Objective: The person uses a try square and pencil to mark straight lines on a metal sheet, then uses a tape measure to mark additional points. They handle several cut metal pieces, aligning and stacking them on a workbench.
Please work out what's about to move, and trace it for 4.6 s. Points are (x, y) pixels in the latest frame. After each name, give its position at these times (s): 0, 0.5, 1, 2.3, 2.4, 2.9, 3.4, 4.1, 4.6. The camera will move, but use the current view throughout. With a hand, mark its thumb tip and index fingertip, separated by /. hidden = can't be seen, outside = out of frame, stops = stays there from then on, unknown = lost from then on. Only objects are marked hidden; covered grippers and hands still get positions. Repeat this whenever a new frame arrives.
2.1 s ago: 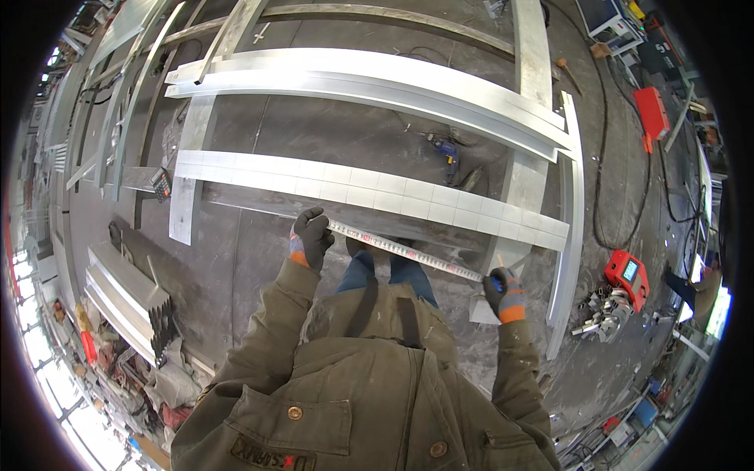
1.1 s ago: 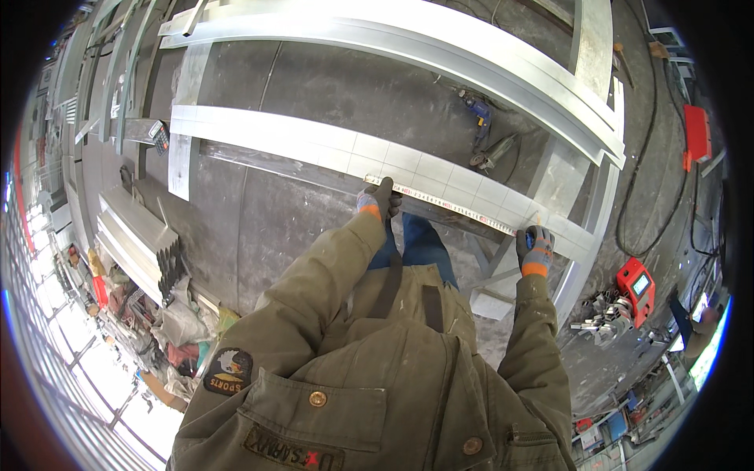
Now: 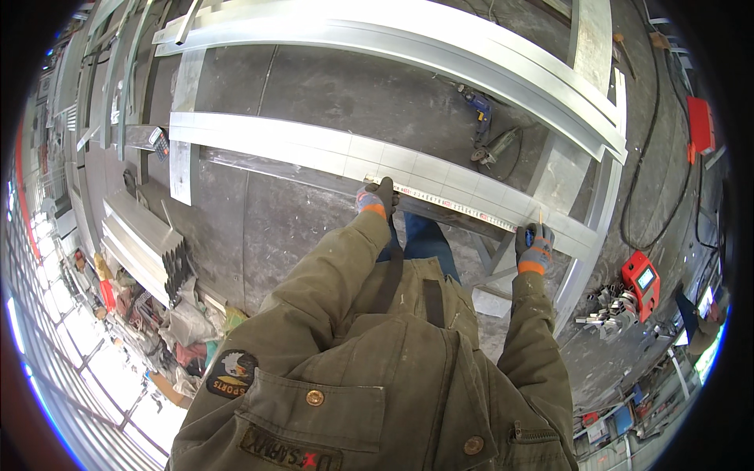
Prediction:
tape measure: (527, 237) (526, 237) (526, 237) (526, 236) (526, 236) (527, 236) (528, 238) (465, 217) (434, 207)
pencil: (540, 217) (540, 217) (540, 215) (539, 216) (539, 216) (539, 216) (539, 220) (480, 194) (452, 185)
left hand: (388, 178)/(391, 188) (393, 181)/(393, 189) (395, 181)/(394, 189) (394, 179)/(394, 189) (393, 179)/(394, 188) (394, 180)/(394, 188) (397, 182)/(397, 191) (323, 171)/(322, 178) (303, 159)/(302, 165)
right hand: (520, 229)/(529, 228) (520, 229)/(529, 228) (520, 228)/(529, 228) (520, 229)/(528, 229) (519, 229)/(528, 229) (520, 229)/(528, 229) (523, 230)/(531, 229) (460, 210)/(470, 208) (431, 199)/(441, 197)

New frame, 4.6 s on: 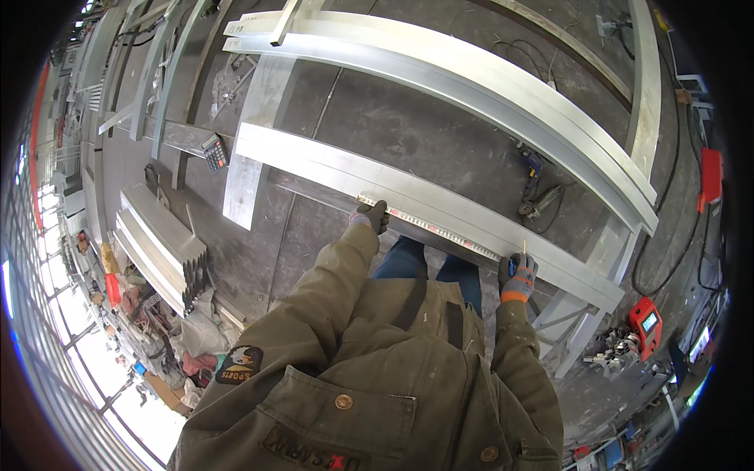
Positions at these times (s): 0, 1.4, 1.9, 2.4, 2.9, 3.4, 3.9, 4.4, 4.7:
tape measure: (509, 266) (514, 266) (513, 266) (513, 267) (514, 266) (513, 266) (513, 265) (485, 264) (469, 289)
pencil: (524, 247) (530, 248) (529, 250) (530, 249) (529, 248) (528, 247) (528, 247) (497, 249) hidden
left hand: (385, 201)/(382, 207) (394, 207)/(392, 213) (393, 207)/(392, 214) (392, 207)/(392, 214) (393, 206)/(389, 212) (393, 206)/(392, 214) (393, 206)/(390, 213) (379, 197)/(373, 209) (434, 271)/(438, 268)
right hand: (506, 258)/(513, 257) (512, 259)/(518, 259) (510, 259)/(519, 258) (510, 260)/(518, 257) (511, 260)/(518, 259) (510, 259)/(518, 258) (510, 259)/(518, 259) (487, 265)/(491, 256) (471, 286)/(471, 282)

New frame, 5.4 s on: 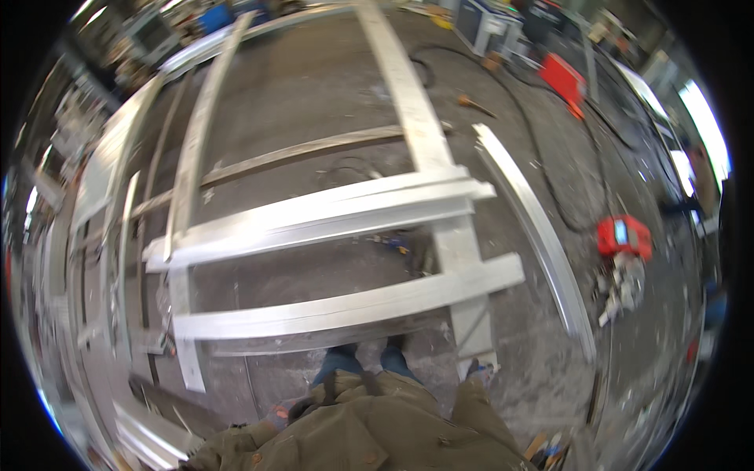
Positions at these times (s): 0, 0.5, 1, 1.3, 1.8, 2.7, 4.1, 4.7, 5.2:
pencil: hidden hidden hidden hidden hidden (254, 292) (291, 283) (282, 263) (274, 244)
metal try square: (172, 224) (172, 224) (172, 224) (172, 224) (175, 212) (194, 356) (157, 329) stops
aluminium tube with pencil lines: (359, 296) (359, 296) (359, 296) (359, 296) (359, 296) (359, 296) (353, 310) (305, 289) (291, 265)
numbered aluminium tube: (330, 226) (330, 226) (330, 226) (330, 226) (330, 226) (330, 226) (330, 226) (294, 266) (302, 274)
left hand: (309, 403)/(316, 402) (310, 380)/(308, 375) (233, 315)/(227, 313) (200, 252)/(183, 252) (198, 243)/(194, 242) (255, 406)/(248, 406) (233, 325)/(227, 303) (227, 306)/(221, 287) (203, 293)/(184, 268)
right hand: (477, 359)/(487, 362) (454, 298)/(459, 293) (339, 319)/(344, 318) (368, 319)/(374, 317) (345, 318)/(348, 311) (252, 307)/(251, 304) (273, 302)/(292, 296) (267, 259)/(263, 248) (277, 266)/(278, 259)

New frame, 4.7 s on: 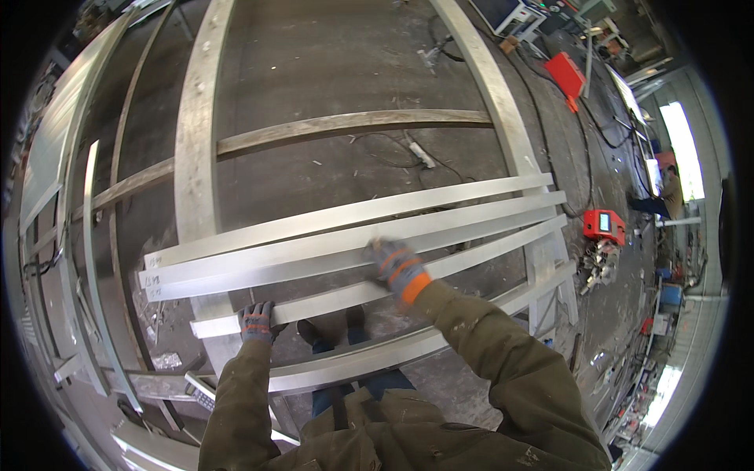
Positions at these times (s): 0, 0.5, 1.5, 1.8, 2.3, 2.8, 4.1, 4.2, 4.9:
pencil: (373, 267) (370, 247) (398, 310) (424, 309) (408, 264) hidden hidden hidden (400, 273)
aluminium tube with pencil lines: (377, 287) (436, 282) (436, 282) (436, 282) (407, 278) (374, 287) (343, 276) (340, 273) (370, 253)
plain aluminium tube: (389, 350) (389, 350) (442, 304) (412, 318) (394, 320) (380, 326) (331, 331) (328, 329) (364, 325)
numbered aluminium tube: (348, 258) (380, 273) (404, 235) (404, 235) (404, 235) (404, 235) (404, 235) (404, 235) (309, 215)
left hand: (283, 327)/(269, 304) (272, 329)/(242, 304) (295, 345)/(294, 328) (297, 343)/(288, 330) (309, 355)/(297, 328) (288, 312)/(270, 289) (301, 326)/(286, 308) (292, 325)/(278, 305) (177, 283)/(165, 265)
right hand: (375, 271)/(366, 257) (379, 275)/(376, 265) (382, 338)/(384, 326) (399, 328)/(403, 316) (407, 284)/(397, 267) (419, 249)/(410, 226) (390, 277)/(372, 265) (387, 275)/(369, 262) (380, 303)/(379, 278)

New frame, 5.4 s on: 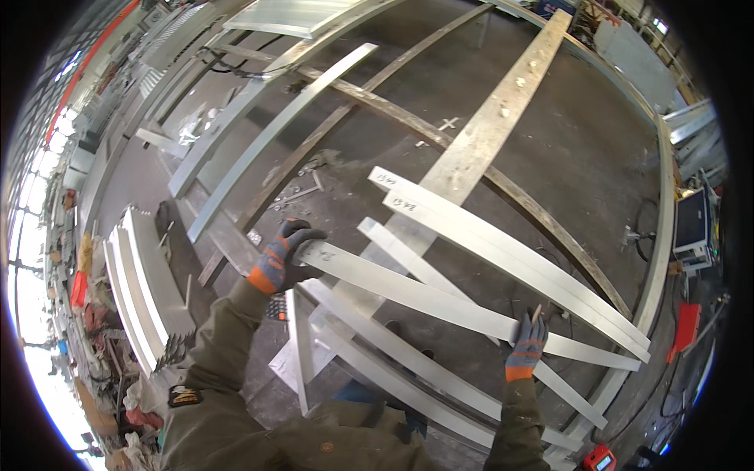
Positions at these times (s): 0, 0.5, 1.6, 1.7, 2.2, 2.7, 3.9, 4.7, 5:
pencil: (537, 312) (523, 359) (477, 349) (478, 344) (477, 349) (485, 350) (504, 354) (477, 360) (491, 384)
plain aluminium tube: (418, 365) (418, 365) (418, 365) (418, 365) (418, 365) (418, 365) (418, 365) (418, 370) (432, 401)
numbered aluminium tube: (442, 305) (444, 340) (460, 375) (465, 369) (450, 363) (445, 364) (454, 345) (429, 353) (443, 382)
left hand: (321, 275)/(322, 236) (324, 288)/(317, 235) (324, 240)/(315, 240) (322, 240)/(314, 239) (325, 247)/(313, 252) (344, 259)/(332, 245) (435, 343)/(441, 325) (423, 353)/(419, 335) (447, 379)/(442, 365)
right hand: (515, 334)/(527, 314) (489, 383)/(508, 363) (460, 365)/(464, 358) (466, 357)/(466, 350) (458, 366)/(463, 355) (476, 371)/(478, 358) (481, 370)/(492, 360) (447, 387)/(470, 364) (463, 409)/(484, 388)

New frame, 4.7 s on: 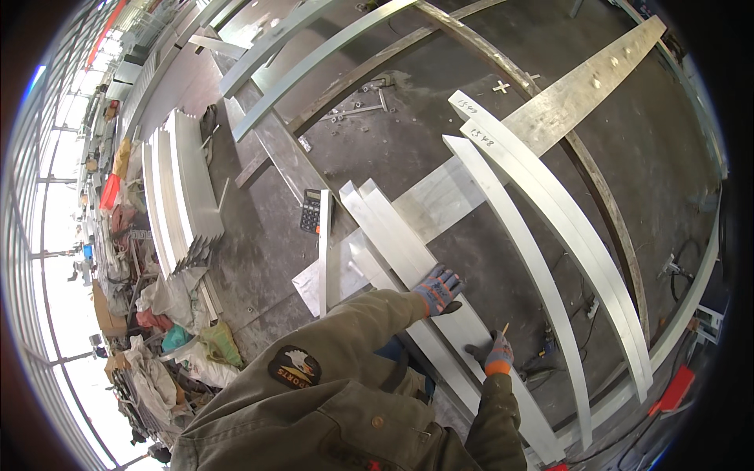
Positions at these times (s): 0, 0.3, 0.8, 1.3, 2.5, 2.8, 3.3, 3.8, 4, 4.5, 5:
pencil: (505, 330) (509, 360) (598, 269) hidden (514, 323) (506, 318) (556, 301) (607, 277) (587, 291) (532, 324) (538, 321)
plain aluminium tube: (442, 320) (445, 357) (434, 351) stops
numbered aluminium tube: (458, 306) (461, 341) (445, 340) stops
aluminium tube numbered 1548: (577, 240) (577, 240) (577, 240) (560, 243) (482, 345) (457, 341) (453, 328) stops
aluminium tube numbered 1549: (583, 220) (583, 220) (583, 220) (583, 220) (583, 220) (583, 220) (561, 222) (500, 215) (477, 268) (480, 333) (466, 329)
left hand: (458, 305)/(458, 285) (471, 340)/(471, 324) (457, 249)/(466, 227) (469, 127)/(459, 115) (377, 167)/(370, 150) (372, 181)/(367, 173) (388, 216)/(379, 196) (347, 119)/(347, 108) (305, 113)/(313, 102) (324, 140)/(329, 134) (359, 149)/(356, 157)
right hand: (468, 349)/(497, 332) (475, 377)/(501, 361) (579, 287)/(590, 263) (586, 280)/(594, 261) (485, 338)/(496, 331) (489, 332)/(492, 333) (598, 253)/(603, 239) (585, 305)/(590, 277) (544, 326)/(548, 315) (501, 341)/(507, 336) (516, 329)/(527, 318)

